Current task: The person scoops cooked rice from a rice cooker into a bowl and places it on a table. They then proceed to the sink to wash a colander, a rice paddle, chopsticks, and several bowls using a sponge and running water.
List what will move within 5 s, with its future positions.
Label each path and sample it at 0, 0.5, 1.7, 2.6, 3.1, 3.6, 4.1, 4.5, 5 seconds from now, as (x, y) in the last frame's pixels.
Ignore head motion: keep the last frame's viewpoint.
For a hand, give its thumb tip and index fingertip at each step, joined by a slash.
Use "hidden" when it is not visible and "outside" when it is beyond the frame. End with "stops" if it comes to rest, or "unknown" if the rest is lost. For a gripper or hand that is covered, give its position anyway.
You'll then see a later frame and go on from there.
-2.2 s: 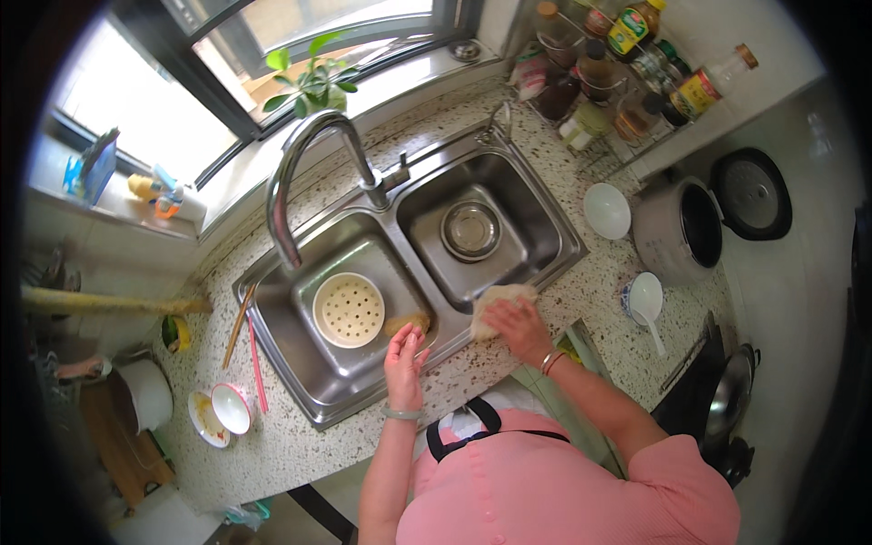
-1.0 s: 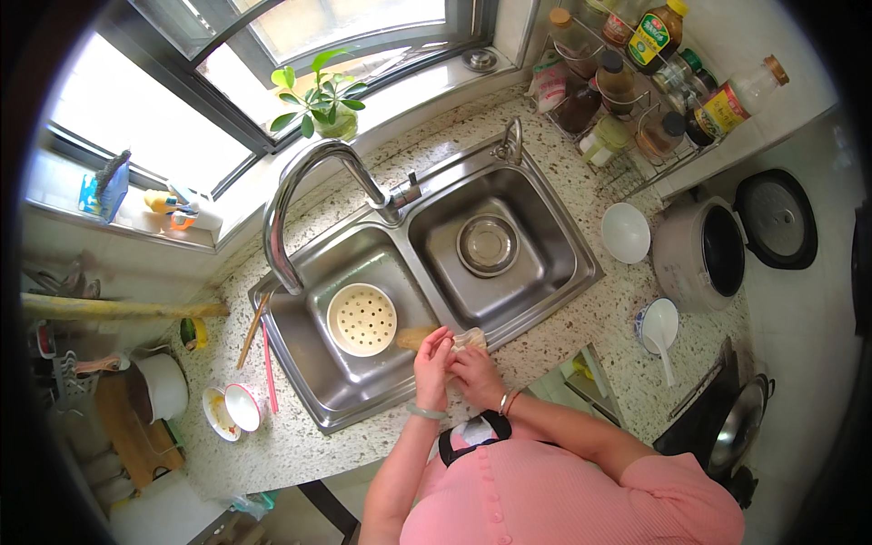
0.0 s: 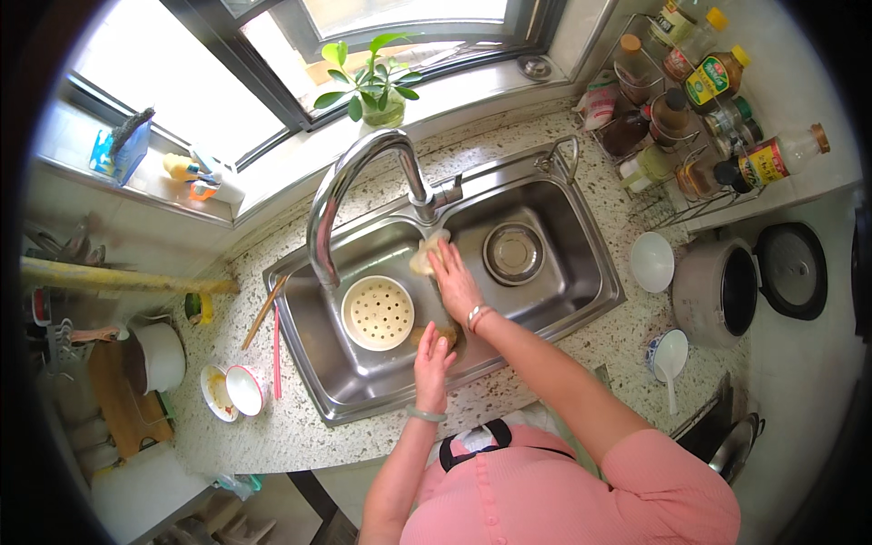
cream perforated colander: (377, 312) (377, 312) (377, 312) (385, 312) (374, 315) (382, 340) (369, 350) (379, 327) (359, 330)
beige dishcloth: (431, 253) (456, 340) (441, 337) stops
yellow-brown sponge: (444, 334) (444, 334) (444, 334) (444, 334) (414, 314) (370, 288) (343, 298) (328, 326) (363, 326)
chrome faucet lever: (451, 192) (451, 192) (477, 190) (491, 195) hidden hidden hidden hidden hidden
left hand: (442, 339)/(430, 324) (423, 357)/(429, 352) (371, 316)/(383, 309) (403, 355)/(401, 341) (366, 328)/(370, 332) (331, 340)/(355, 336) (324, 349)/(344, 345) (325, 344)/(347, 337) (313, 334)/(335, 327)
right hand: (445, 277)/(433, 253) (492, 336)/(475, 326) (472, 167)/(470, 188) (400, 301)/(401, 299) (424, 330)/(428, 313) (383, 297)/(382, 289) (355, 316)/(352, 306) (350, 351)/(336, 336) (382, 343)/(375, 326)

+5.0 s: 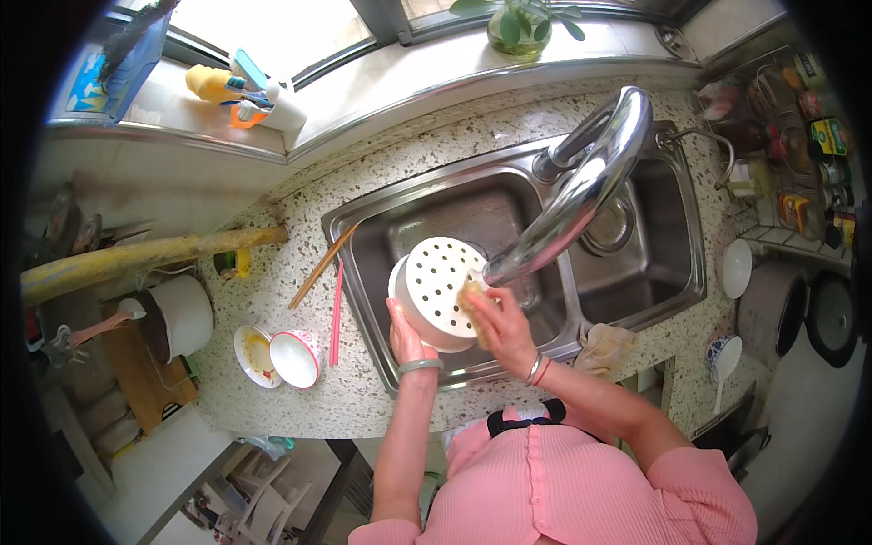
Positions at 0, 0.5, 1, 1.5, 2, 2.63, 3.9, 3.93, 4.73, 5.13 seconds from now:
cream perforated colander: (440, 293) (455, 302) (468, 305) (449, 262) (479, 301) (481, 312) (460, 310) (460, 309) (470, 288) (469, 272)
yellow-brown sponge: (473, 304) (474, 257) (477, 239) (444, 288) (473, 248) (479, 254) (519, 290) (520, 293) (505, 314) (480, 313)
left hand: (388, 299)/(411, 288) (395, 307)/(419, 294) (417, 304)/(441, 294) (419, 289)/(454, 291) (456, 307)/(468, 309) (464, 325)/(463, 330) (393, 316)/(416, 304) (395, 316)/(416, 304) (433, 308)/(446, 298) (467, 317)/(436, 279)
right hand: (478, 316)/(472, 296) (481, 271)/(476, 260) (483, 249)/(483, 235) (453, 315)/(447, 303) (478, 240)/(482, 243) (488, 247)/(485, 255) (511, 265)/(499, 265) (512, 268)/(503, 267) (504, 278)/(493, 283) (463, 277)/(464, 282)

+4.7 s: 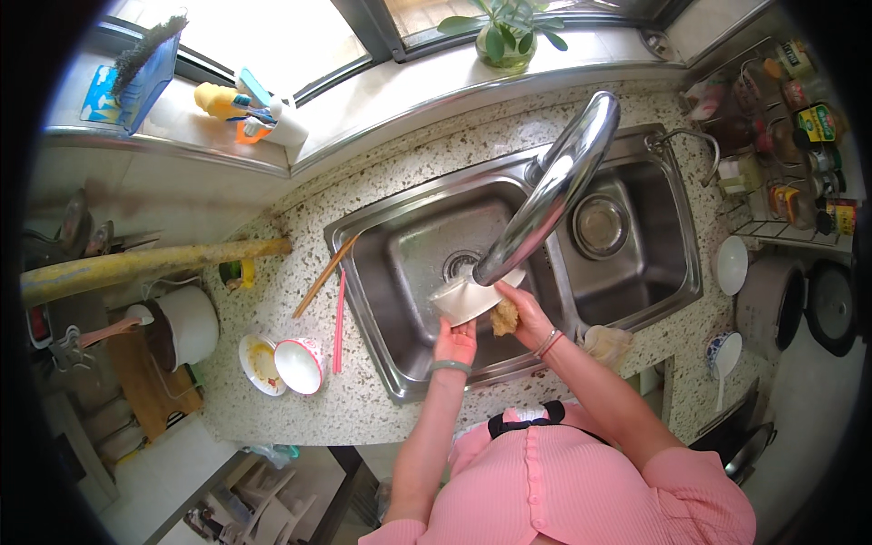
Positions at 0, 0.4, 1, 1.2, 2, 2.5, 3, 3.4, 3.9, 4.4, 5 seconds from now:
cream perforated colander: (471, 294) (469, 278) (472, 294) (458, 302) (483, 303) (482, 306) (484, 307) (480, 309) (479, 299) (452, 300) (450, 294)
yellow-brown sponge: (504, 317) (481, 316) (473, 313) (471, 313) (445, 292) (454, 277) (425, 290) (446, 255) (462, 265) (470, 303) (448, 305)
left hand: (435, 314)/(448, 305) (468, 322)/(438, 284) (431, 312)/(418, 294) (423, 318)/(411, 299) (443, 321)/(423, 302) (442, 322)/(425, 302) (441, 322)/(423, 301) (446, 327)/(423, 297) (446, 317)/(424, 297) (427, 320)/(407, 296) (417, 322)/(396, 301)
right hand: (504, 283)/(493, 289) (464, 283)/(465, 288) (441, 321)/(439, 312) (475, 320)/(471, 316) (448, 297)/(445, 291) (458, 288)/(456, 282) (437, 301)/(437, 287) (449, 269)/(447, 259) (464, 271)/(468, 259) (477, 319)/(477, 315) (453, 314)/(452, 311)

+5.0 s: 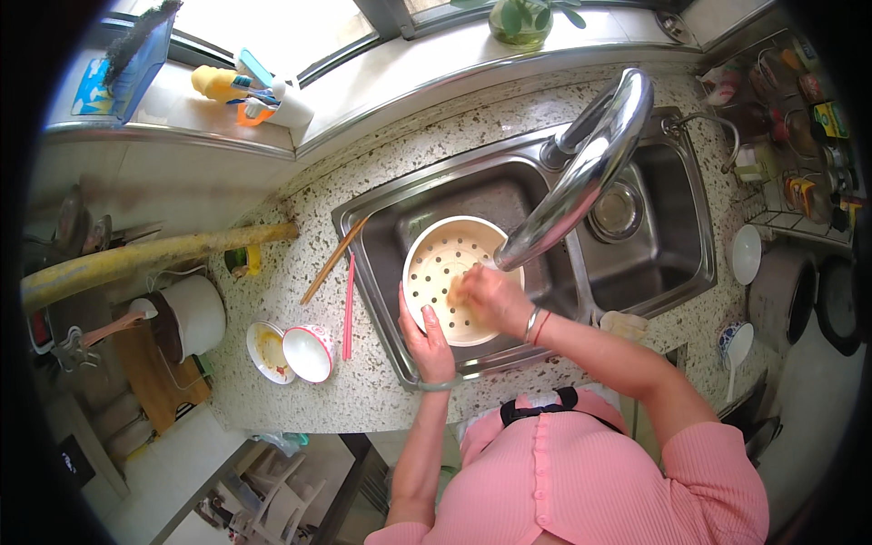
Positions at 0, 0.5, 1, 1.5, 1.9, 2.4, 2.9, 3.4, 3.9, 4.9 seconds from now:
cream perforated colander: (461, 279) (469, 282) (477, 280) (483, 287) (480, 285) (488, 283) (462, 278) (461, 282) (471, 278) (464, 282)
yellow-brown sponge: (458, 290) (457, 261) (441, 296) (451, 261) (459, 259) (448, 266) (482, 259) (463, 308) (469, 291) (482, 257)
left hand: (427, 309)/(405, 287) (440, 314)/(413, 289) (443, 311)/(419, 289) (449, 313)/(427, 291) (451, 312)/(424, 289) (453, 310)/(428, 287) (451, 309)/(423, 283) (432, 309)/(407, 286) stops
right hand: (464, 300)/(462, 297) (459, 277)/(459, 268) (453, 303)/(451, 295) (461, 282)/(462, 277) (464, 276)/(465, 272) (454, 272)/(451, 264) (481, 264)/(481, 260) (471, 314)/(470, 313) (438, 309)/(434, 304) (482, 269)/(480, 267)

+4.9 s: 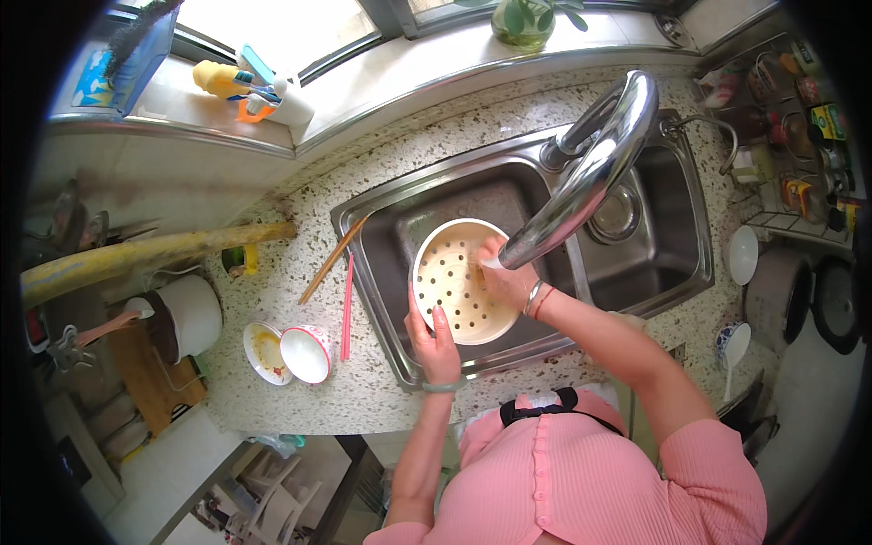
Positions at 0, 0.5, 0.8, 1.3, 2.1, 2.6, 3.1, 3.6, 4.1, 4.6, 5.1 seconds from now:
cream perforated colander: (465, 282) (466, 280) (466, 281) (458, 280) (465, 278) (469, 279) (474, 278) (463, 285) (469, 284) (482, 278) (474, 278)
yellow-brown sponge: (482, 258) (455, 327) (470, 254) (478, 280) (468, 251) (458, 256) (462, 252) (477, 292) (490, 296) (477, 250) (465, 329)
left hand: (438, 309)/(413, 287) (425, 310)/(405, 289) (434, 310)/(411, 288) (433, 307)/(409, 283) (440, 306)/(414, 281) (446, 306)/(419, 282) (452, 307)/(425, 283) (442, 309)/(420, 285) (447, 304)/(431, 277) (442, 297)/(427, 276) (445, 296)/(426, 271)
right hand: (482, 269)/(480, 267) (467, 325)/(465, 322) (473, 261)/(471, 255) (484, 291)/(480, 288) (471, 260)/(472, 256) (462, 272)/(460, 267) (466, 255)/(468, 252) (495, 303)/(485, 302) (491, 296)/(488, 289) (479, 236)/(475, 234) (467, 322)/(467, 319)

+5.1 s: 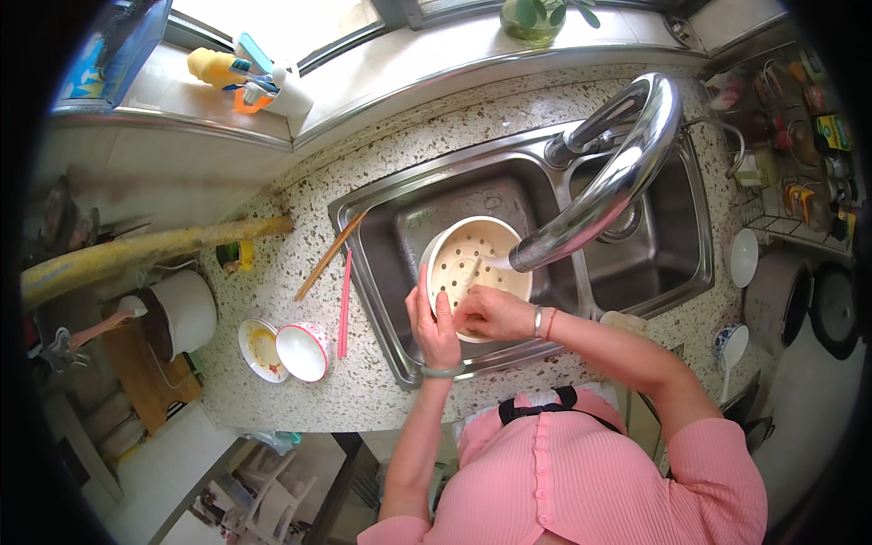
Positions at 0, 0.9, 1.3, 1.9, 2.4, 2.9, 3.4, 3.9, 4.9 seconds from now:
cream perforated colander: (476, 277) (492, 254) (512, 282) (457, 327) (458, 334) (451, 349) (457, 364) (485, 364) (625, 296)
yellow-brown sponge: (465, 327) hidden hidden (525, 264) stops
left hand: (445, 294)/(426, 269) (536, 265)/(527, 224) (478, 264)/(471, 239) (412, 308)/(420, 291) (390, 332)/(371, 304) (377, 343)/(370, 316) (367, 361)/(359, 333) (384, 351)/(380, 329) (591, 311)/(580, 273)
right hand: (467, 321)/(467, 318) (549, 244)/(527, 237) (553, 268)/(531, 263) (479, 357)/(472, 317) (497, 356)/(502, 332) (496, 369)/(500, 349) (513, 388)/(519, 369) (537, 380)/(537, 365) (673, 296)/(659, 280)

